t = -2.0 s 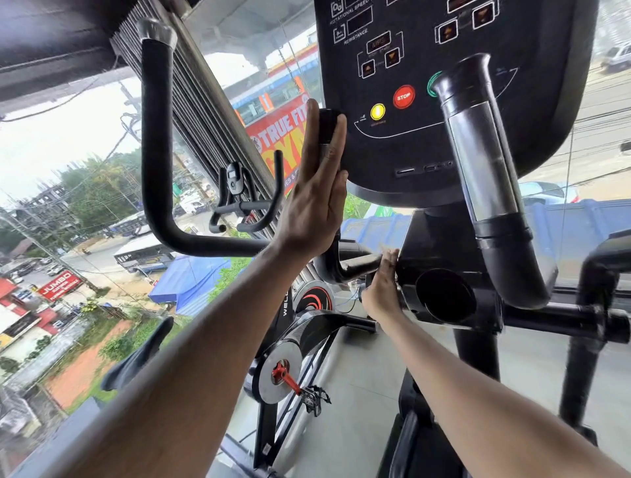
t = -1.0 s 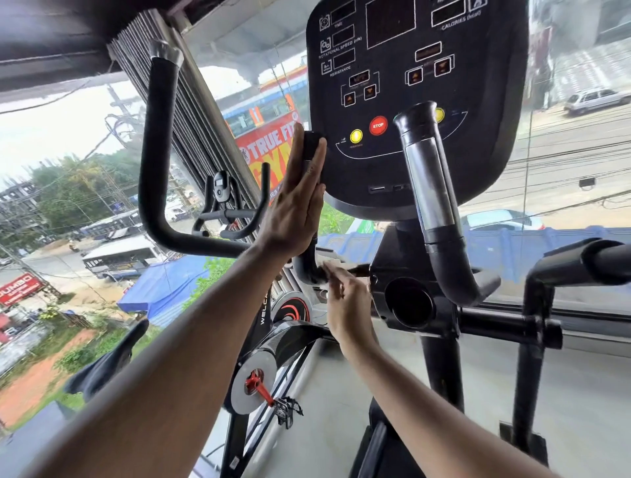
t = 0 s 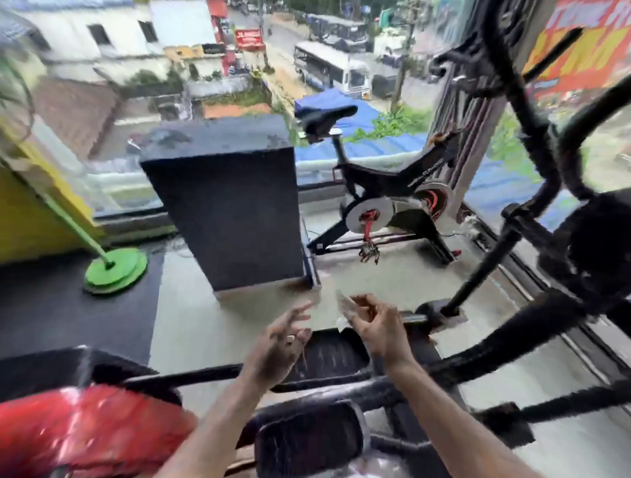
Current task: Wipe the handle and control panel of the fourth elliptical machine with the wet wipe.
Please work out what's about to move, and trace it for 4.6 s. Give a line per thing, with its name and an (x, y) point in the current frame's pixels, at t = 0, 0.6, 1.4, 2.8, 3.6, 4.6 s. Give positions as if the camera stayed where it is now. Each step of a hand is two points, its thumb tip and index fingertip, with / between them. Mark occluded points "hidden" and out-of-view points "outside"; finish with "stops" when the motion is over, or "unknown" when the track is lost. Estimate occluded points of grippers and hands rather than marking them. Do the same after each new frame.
white wet wipe: (345, 307) outside outside outside outside (79, 230)
left hand: (311, 327)/(317, 303) outside outside outside outside (106, 206)/(115, 208)
right hand: (344, 311)/(345, 307) outside outside outside outside (78, 230)/(85, 227)

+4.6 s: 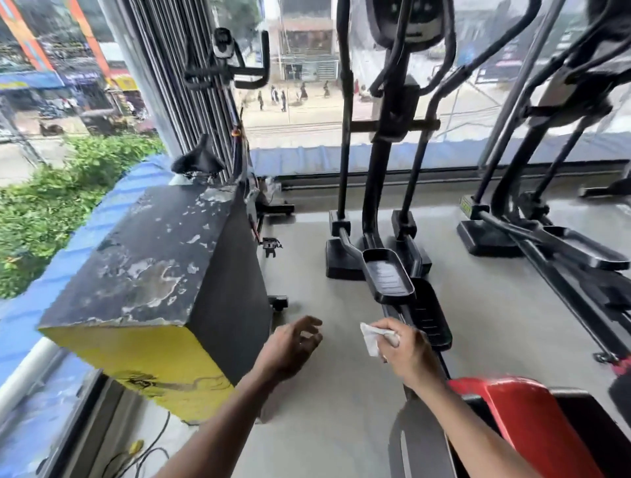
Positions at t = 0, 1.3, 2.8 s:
white wet wipe: (376, 338) (392, 113) hidden
left hand: (319, 335)/(322, 326) (348, 121)/(351, 116) (395, 31)/(396, 20)
right hand: (377, 339)/(371, 332) (397, 116)/(390, 102) (394, 61)/(390, 49)

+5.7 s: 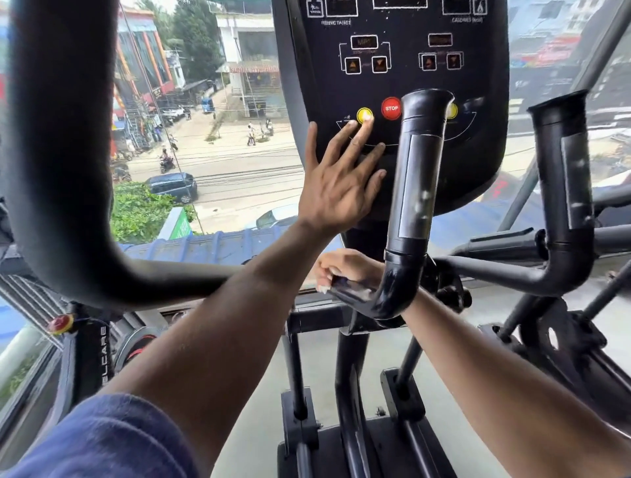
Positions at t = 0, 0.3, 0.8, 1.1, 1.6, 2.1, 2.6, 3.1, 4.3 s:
white wet wipe: (322, 286) (357, 354) hidden hidden hidden (442, 339) (380, 309) (375, 310) (454, 3)
left hand: (379, 167)/(376, 144) (377, 168)/(372, 142) (377, 168)/(373, 146) (379, 167)/(373, 147) (379, 169)/(374, 147) (380, 170)/(373, 147) (380, 170)/(373, 147) (382, 167)/(374, 147) (369, 118)/(352, 85)
right hand: (331, 271)/(336, 282) (366, 335)/(354, 331) (350, 272)/(348, 269) (368, 282)/(352, 276) (384, 292)/(361, 290) (452, 337)/(437, 311) (399, 316)/(380, 291) (375, 317)/(362, 313) outside

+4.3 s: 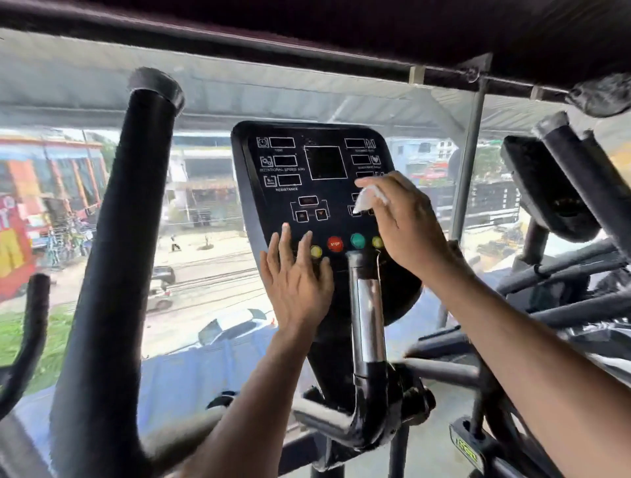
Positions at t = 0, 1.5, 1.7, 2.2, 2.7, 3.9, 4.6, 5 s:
white wet wipe: (368, 198) (330, 147) (329, 145) (285, 136) (241, 128) hidden hidden hidden
left hand: (322, 258)/(305, 234) (292, 200)/(265, 179) (291, 201)/(267, 179) (284, 199)/(263, 178) (280, 200)/(256, 178) (307, 212)/(270, 192) (323, 225)/(299, 197) (325, 225)/(299, 199)
right hand: (381, 197)/(364, 183) (324, 167)/(332, 137) (323, 165)/(332, 134) (256, 145)/(253, 120) (241, 127)/(239, 127) (301, 136)/(295, 122) (339, 138)/(339, 121) (372, 136)/(360, 133)

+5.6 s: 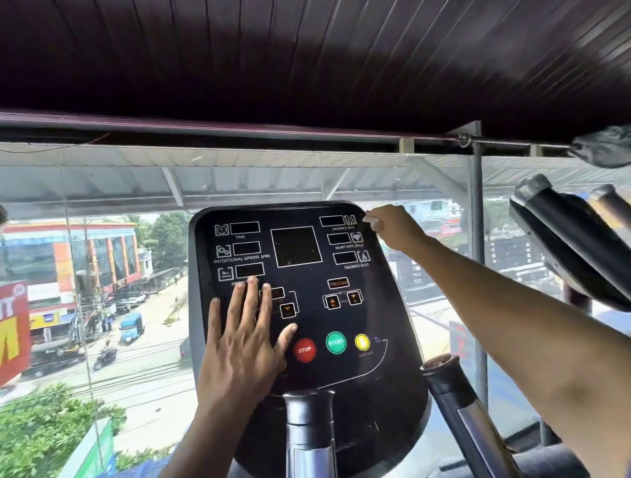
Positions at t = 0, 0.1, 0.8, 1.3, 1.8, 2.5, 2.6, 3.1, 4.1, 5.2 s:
white wet wipe: (370, 220) (372, 218) (387, 261) (392, 271) (367, 225) (382, 274) (374, 249) (330, 206) (266, 203) hidden
right hand: (380, 222)/(370, 225) (376, 219)/(368, 220) (390, 261)/(388, 263) (395, 271)/(391, 270) (369, 232)/(371, 231) (384, 276)/(382, 274) (377, 254)/(374, 252) (336, 206)/(328, 206) (274, 200)/(261, 206) (215, 220)/(192, 230)

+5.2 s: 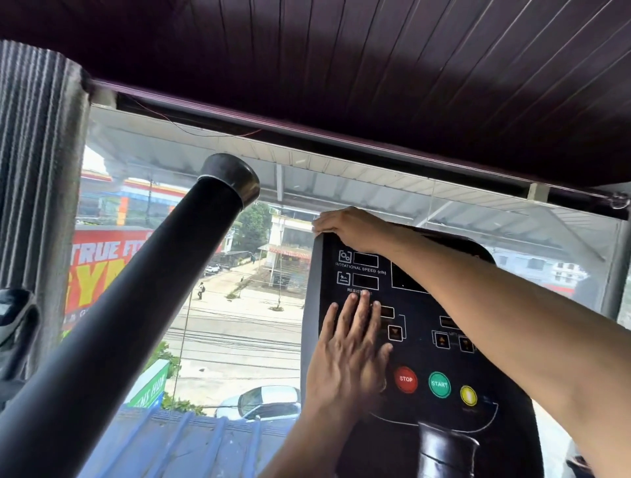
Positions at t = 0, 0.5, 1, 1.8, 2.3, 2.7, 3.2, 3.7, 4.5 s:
white wet wipe: hidden hidden hidden (334, 225) (344, 222) (389, 233) (407, 238) (440, 240) (423, 245)
left hand: (386, 346)/(370, 306) (375, 366)/(359, 328) (378, 366)/(359, 327) (377, 366)/(359, 327) (379, 367)/(360, 325) (379, 370)/(361, 328) (381, 372)/(358, 329) stops
right hand: (342, 226)/(318, 230) (347, 237)/(313, 241) (336, 243)/(317, 242) (341, 262)/(338, 223) (337, 261)/(341, 222) (374, 262)/(385, 229) (389, 268)/(404, 235) (418, 271)/(430, 236) (414, 282)/(421, 243)

